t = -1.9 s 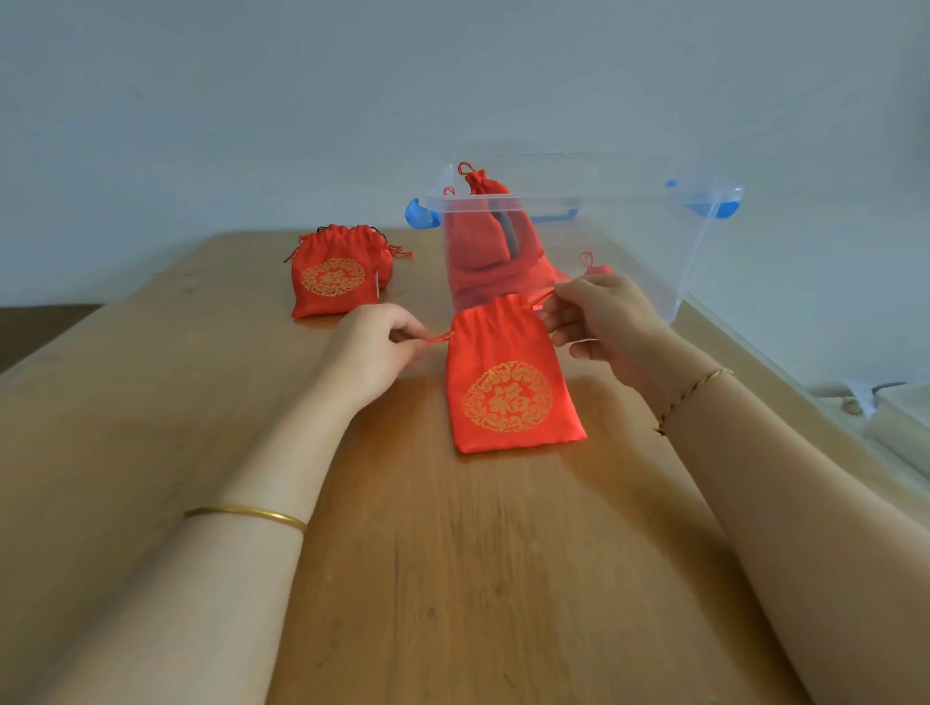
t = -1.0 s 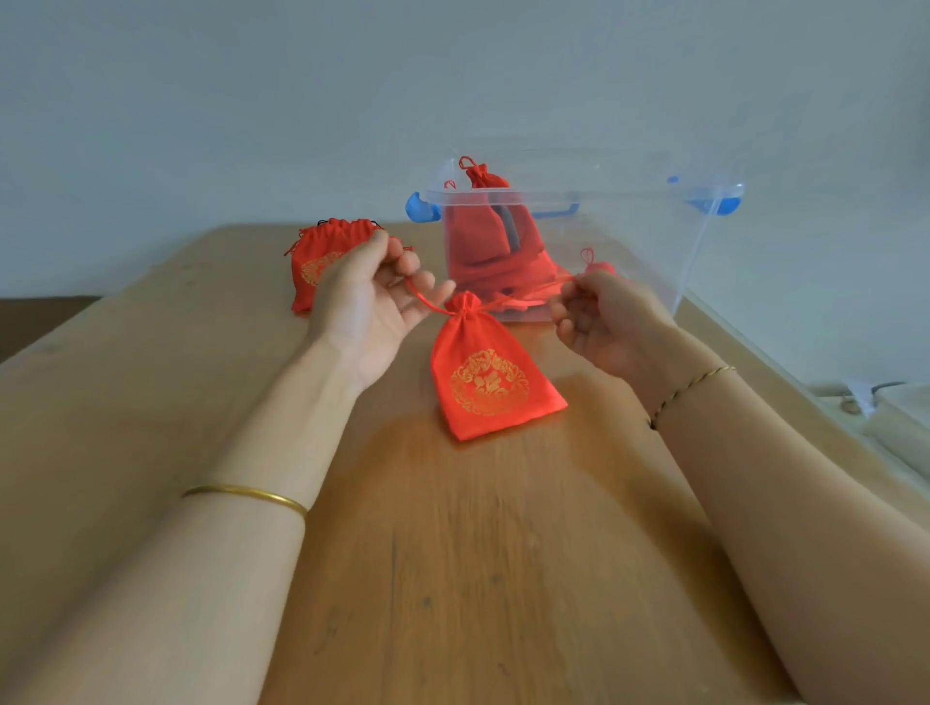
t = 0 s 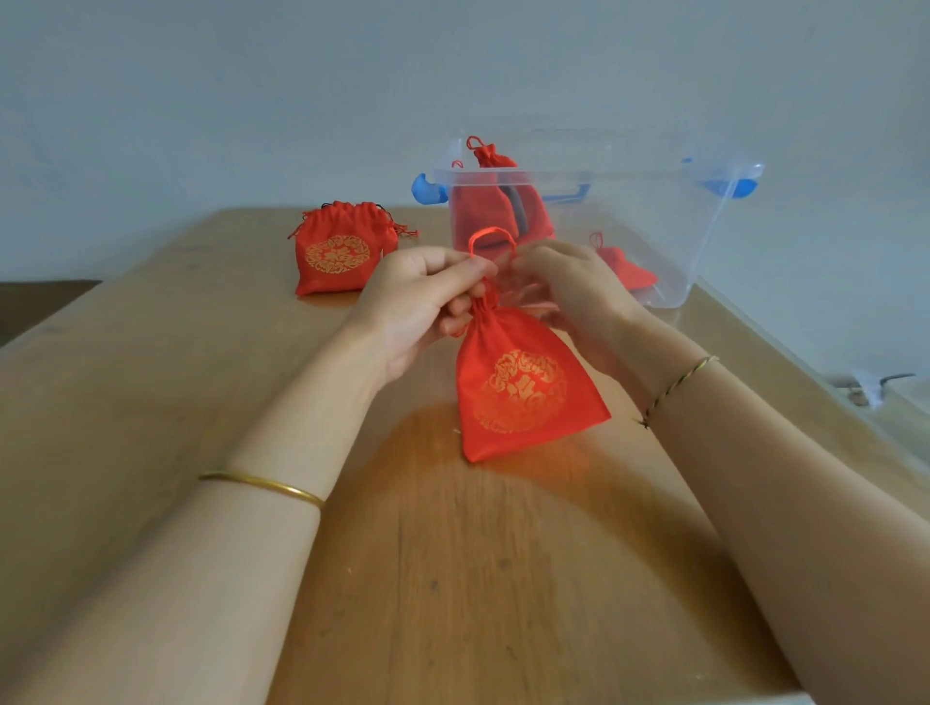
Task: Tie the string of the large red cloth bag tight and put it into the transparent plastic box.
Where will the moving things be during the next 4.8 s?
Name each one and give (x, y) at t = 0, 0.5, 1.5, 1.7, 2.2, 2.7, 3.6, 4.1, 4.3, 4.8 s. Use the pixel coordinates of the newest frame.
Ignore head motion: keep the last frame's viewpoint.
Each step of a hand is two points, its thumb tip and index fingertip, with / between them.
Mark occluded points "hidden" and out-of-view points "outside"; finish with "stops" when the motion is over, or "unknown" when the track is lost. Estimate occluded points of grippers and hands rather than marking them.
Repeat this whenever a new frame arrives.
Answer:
red drawstring bag with gold emblem: (522, 385) (518, 380) (522, 399) (524, 406) (499, 374) (468, 372) (538, 419) (519, 411) (527, 406) (526, 398)
left hand: (483, 270)/(495, 280) (475, 267)/(475, 264) (477, 276)/(488, 267) (483, 280)/(492, 274) (458, 259)/(467, 265) (435, 267)/(443, 286) (495, 316)/(498, 324) (484, 301)/(484, 312) (473, 298)/(475, 304) (459, 293)/(465, 298)
right hand: (508, 264)/(499, 272) (504, 247)/(509, 277) (498, 302)/(462, 290) (490, 306)/(467, 301) (527, 269)/(517, 275) (543, 263)/(546, 269) (512, 274)/(510, 286) (498, 310)/(494, 306) (476, 322)/(484, 307) (471, 312)/(471, 309)

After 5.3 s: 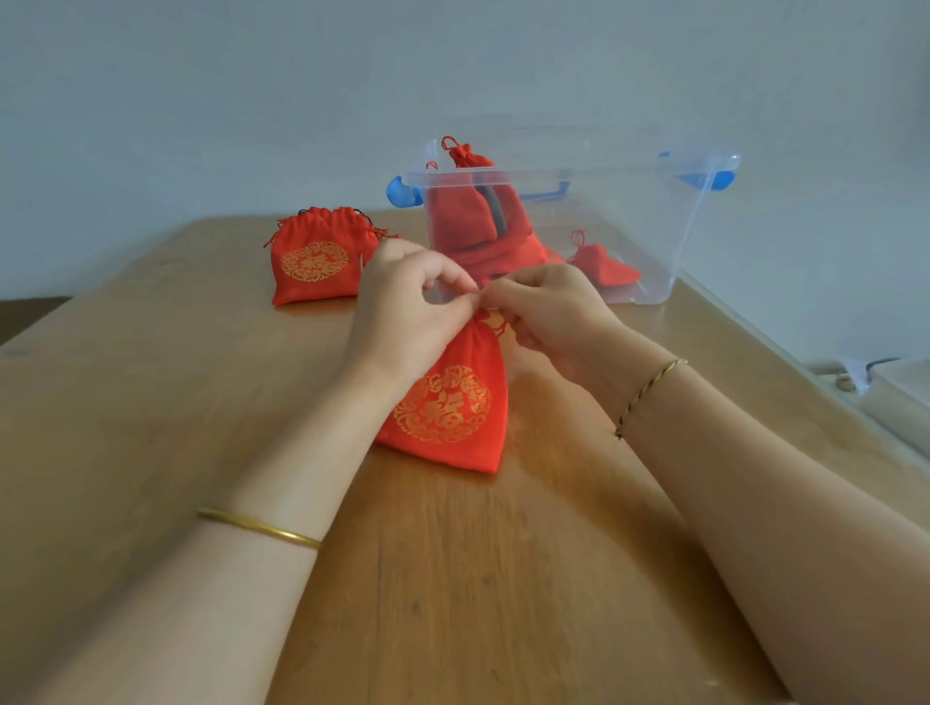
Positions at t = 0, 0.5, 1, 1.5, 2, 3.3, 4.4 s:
red drawstring bag with gold emblem: (450, 397) (449, 394) (455, 386) (510, 284) (576, 135) (591, 247) (591, 247)
red drawstring bag with gold emblem: (315, 259) (315, 259) (315, 259) (315, 259) (315, 259) (405, 339) (471, 379)
left hand: (482, 294)/(479, 284) (474, 300)/(471, 291) (443, 292)/(446, 298) (449, 187)/(458, 191) (354, 169)/(362, 152) (420, 310)/(412, 330) (435, 305)/(429, 298)
right hand: (480, 300)/(492, 315) (474, 305)/(477, 313) (506, 304)/(508, 321) (527, 265)/(537, 243) (596, 117)/(612, 128) (446, 305)/(451, 305) (500, 289)/(502, 308)

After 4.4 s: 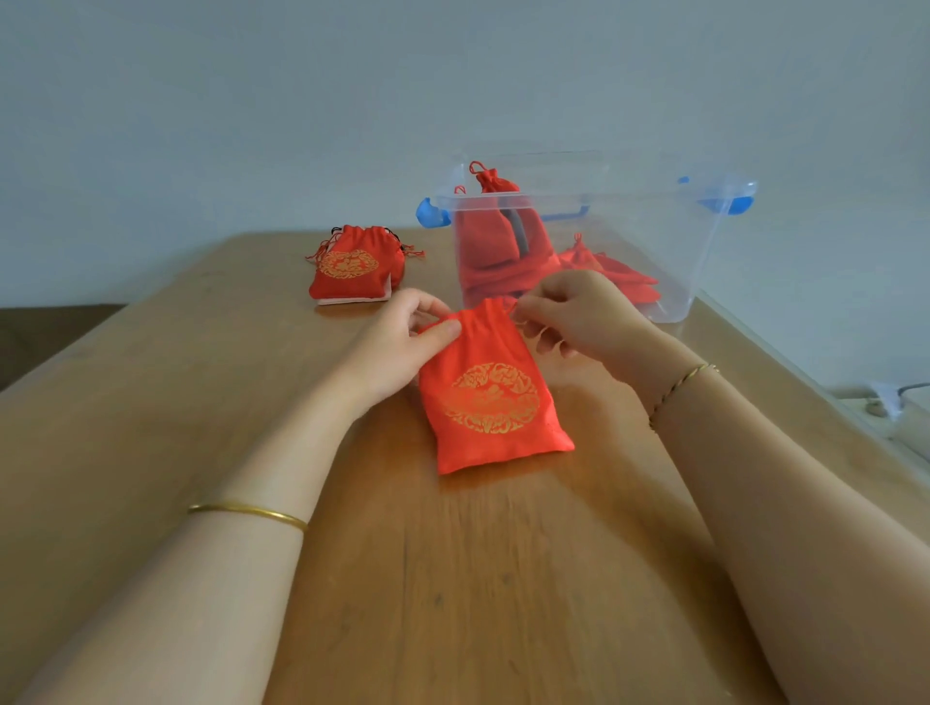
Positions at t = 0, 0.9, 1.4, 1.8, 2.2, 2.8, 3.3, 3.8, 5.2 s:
red drawstring bag with gold emblem: (491, 390) (503, 375) (487, 372) (479, 366) (491, 356) (484, 353) (488, 344) (472, 319) (470, 308)
left hand: (459, 320)/(453, 313) (437, 314)/(443, 326) (403, 305)/(402, 305) (379, 304)/(379, 314) (342, 307)/(331, 310) (483, 228)/(500, 221) (490, 186)/(499, 191) (469, 200)/(480, 180) (399, 209)/(401, 204)
right hand: (520, 306)/(522, 323) (534, 274)/(532, 296) (547, 294)/(537, 300) (552, 282)/(552, 300) (590, 290)/(602, 290) (517, 195)/(509, 223) (499, 166)/(489, 208) (497, 207)/(493, 231) (514, 223)/(526, 228)

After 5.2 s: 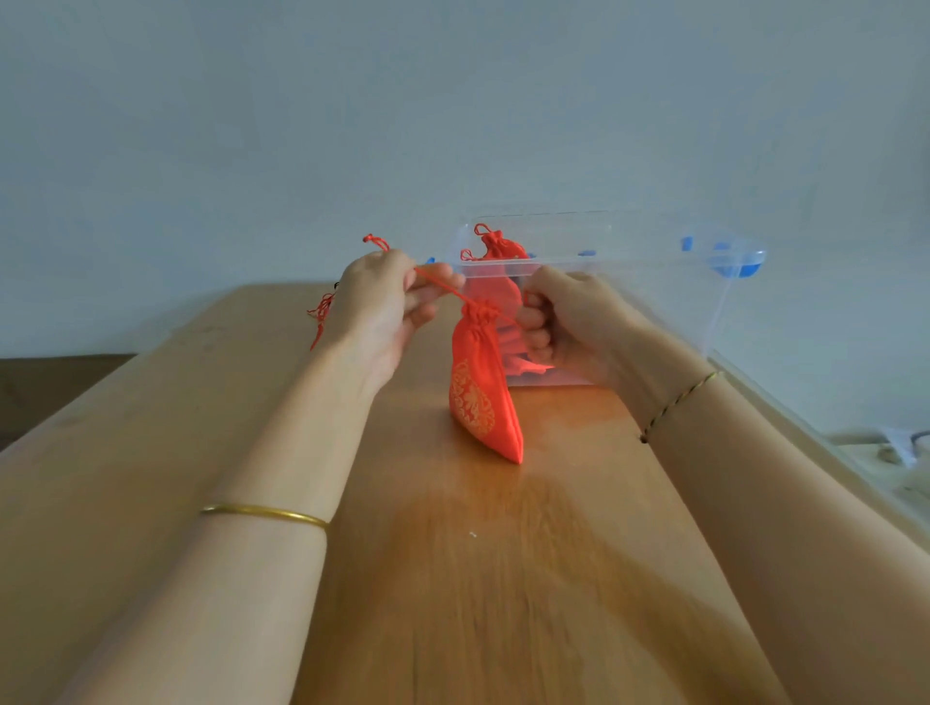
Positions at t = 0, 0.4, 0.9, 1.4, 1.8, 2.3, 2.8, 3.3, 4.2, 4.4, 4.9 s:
red drawstring bag with gold emblem: (482, 385) (492, 399) (495, 391) (481, 387) (486, 387) (505, 387) (470, 368) (579, 274) (635, 335) stops
red drawstring bag with gold emblem: (333, 309) (333, 309) (333, 309) (333, 309) (333, 309) (333, 309) (333, 309) (333, 309) (360, 318) (356, 318) (387, 334)
left hand: (406, 278)/(410, 275) (498, 299)/(487, 308) (481, 270)/(477, 282) (472, 274)/(467, 285) (440, 261)/(438, 242) (502, 289)/(503, 280) (448, 259)/(453, 270) (485, 226)/(493, 224) (379, 356)/(376, 347) (373, 359)/(382, 350) (396, 366)/(390, 341)
right hand: (523, 290)/(536, 298) (503, 220)/(500, 249) (477, 287)/(493, 275) (472, 296)/(466, 287) (489, 295)/(496, 313) (499, 288)/(512, 296) (523, 296)/(526, 316) (574, 281)/(584, 288) (576, 248)/(563, 259) (507, 319)/(495, 328) (507, 391)/(494, 379)

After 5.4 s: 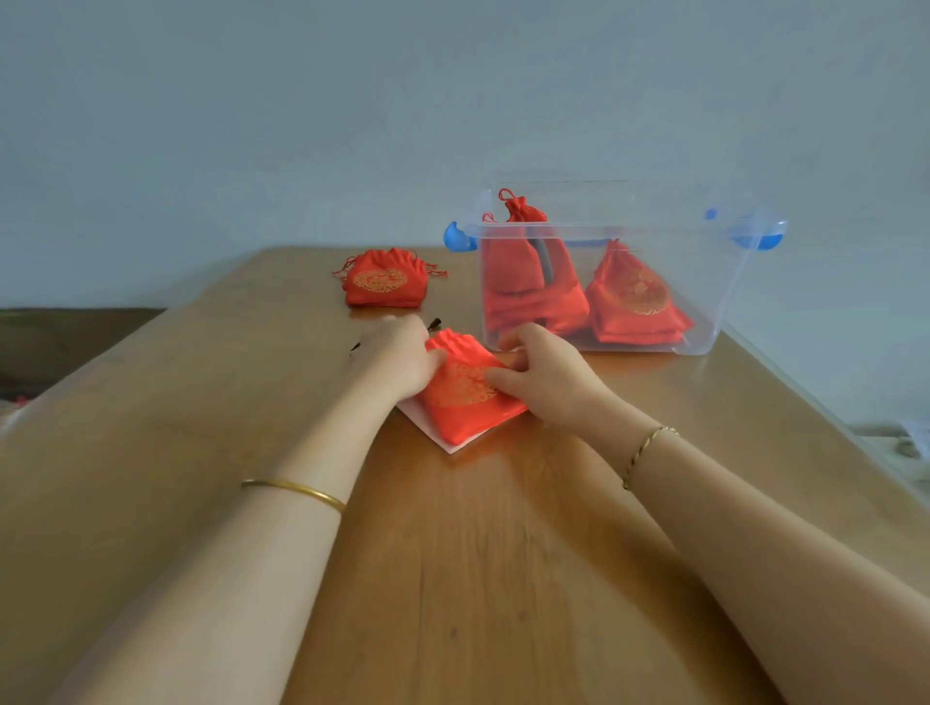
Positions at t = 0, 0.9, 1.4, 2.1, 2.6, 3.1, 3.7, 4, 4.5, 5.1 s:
red drawstring bag with gold emblem: (465, 387) (491, 390) (500, 393) (505, 396) (515, 374) (525, 362) (505, 351) (504, 332) (498, 335) (513, 327)
pale pink cloth bag: (423, 420) (426, 398) stops
left hand: (440, 348)/(421, 348) (486, 300)/(497, 295) (456, 329)/(467, 325) (427, 319)/(422, 343) (374, 242)/(386, 272) (544, 234)/(551, 235) (518, 201)/(531, 208) (513, 224)/(526, 211) (517, 207)/(551, 170) (497, 206)/(512, 234)
right hand: (484, 369)/(501, 340) (546, 311)/(524, 294) (558, 309)/(549, 320) (588, 299)/(605, 344) (637, 255)/(655, 286) (546, 146)/(553, 205) (534, 196)/(543, 231) (522, 242)/(535, 278) (522, 235)/(510, 239) (567, 175)/(575, 210)

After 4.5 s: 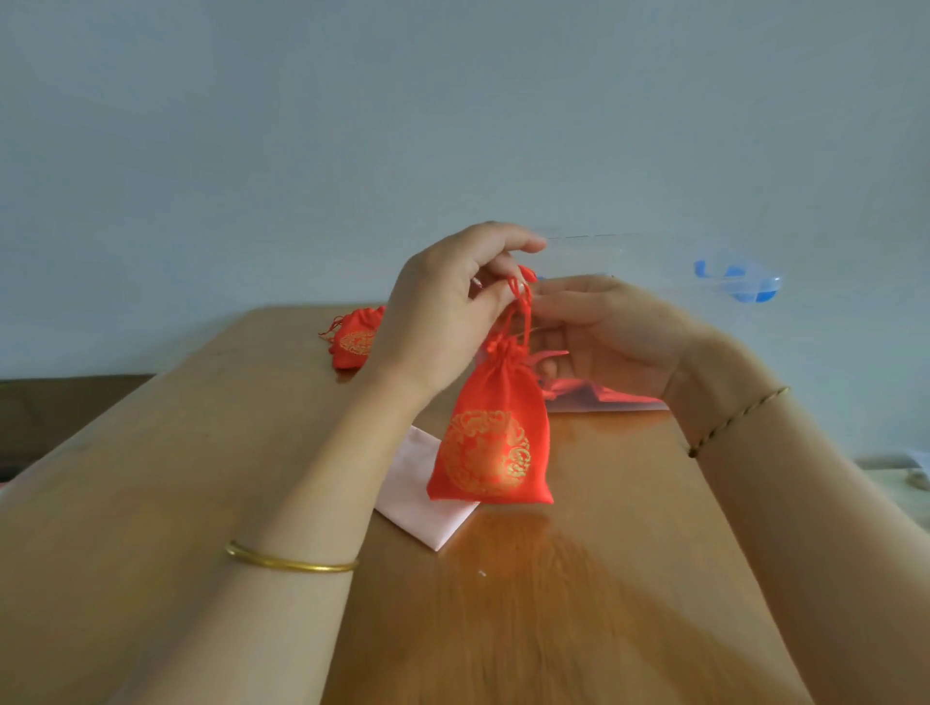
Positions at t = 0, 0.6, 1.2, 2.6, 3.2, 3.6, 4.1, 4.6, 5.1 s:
red drawstring bag with gold emblem: (494, 433) (509, 417) (502, 418) (501, 408) (497, 407) (492, 406) (498, 383) (485, 399) (493, 380)
left hand: (506, 279)/(539, 242) (485, 276)/(502, 305) (483, 276)/(497, 302) (499, 290)/(496, 292) (482, 294)/(484, 300) (470, 267)/(466, 250) (504, 299)/(502, 297) (453, 298)/(463, 299) (437, 282)/(438, 282)
right hand: (513, 307)/(501, 314) (556, 243)/(566, 281) (548, 262)/(564, 296) (524, 299)/(521, 292) (489, 314)/(479, 308) (491, 310)/(495, 326) (502, 300)/(522, 302) (522, 322)/(527, 331) (524, 386)/(544, 391)

